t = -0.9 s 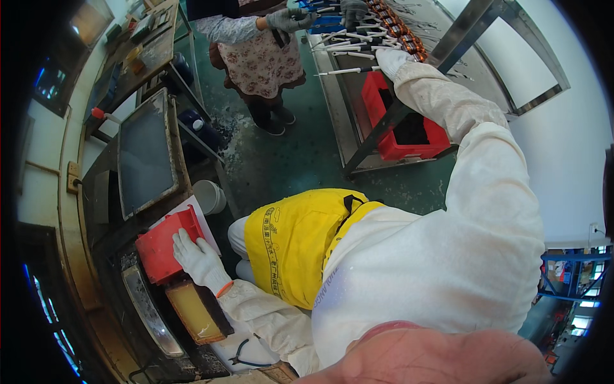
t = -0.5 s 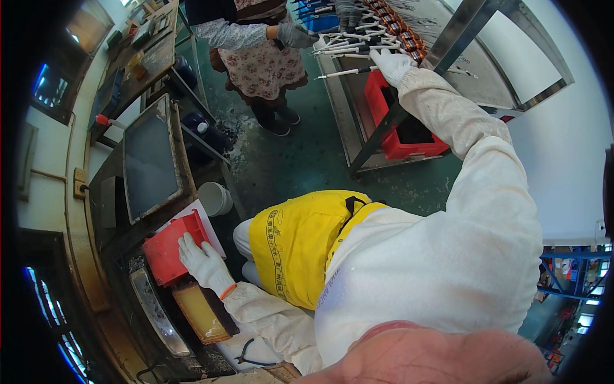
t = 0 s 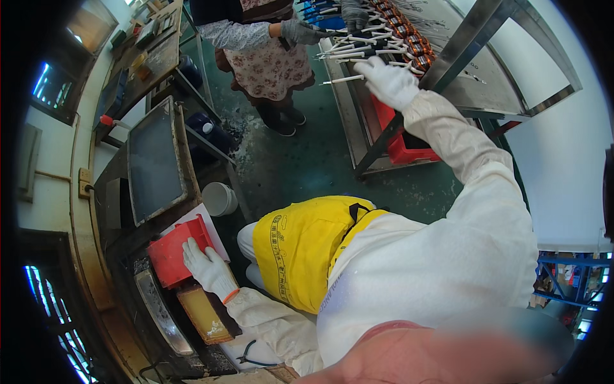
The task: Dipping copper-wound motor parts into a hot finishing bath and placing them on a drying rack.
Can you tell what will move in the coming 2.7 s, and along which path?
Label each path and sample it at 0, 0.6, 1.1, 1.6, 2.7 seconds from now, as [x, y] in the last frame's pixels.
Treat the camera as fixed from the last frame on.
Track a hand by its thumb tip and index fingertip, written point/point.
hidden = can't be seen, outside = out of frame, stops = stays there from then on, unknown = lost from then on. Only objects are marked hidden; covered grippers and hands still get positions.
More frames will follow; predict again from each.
left hand: [203, 245]/[186, 234] [224, 274]/[213, 268] [338, 329]/[325, 341] [362, 312]/[365, 333] [375, 337]/[379, 352]
right hand: [373, 85]/[363, 73] [295, 242]/[285, 240] [293, 251]/[283, 255] [296, 309]/[291, 315] [352, 339]/[349, 363]

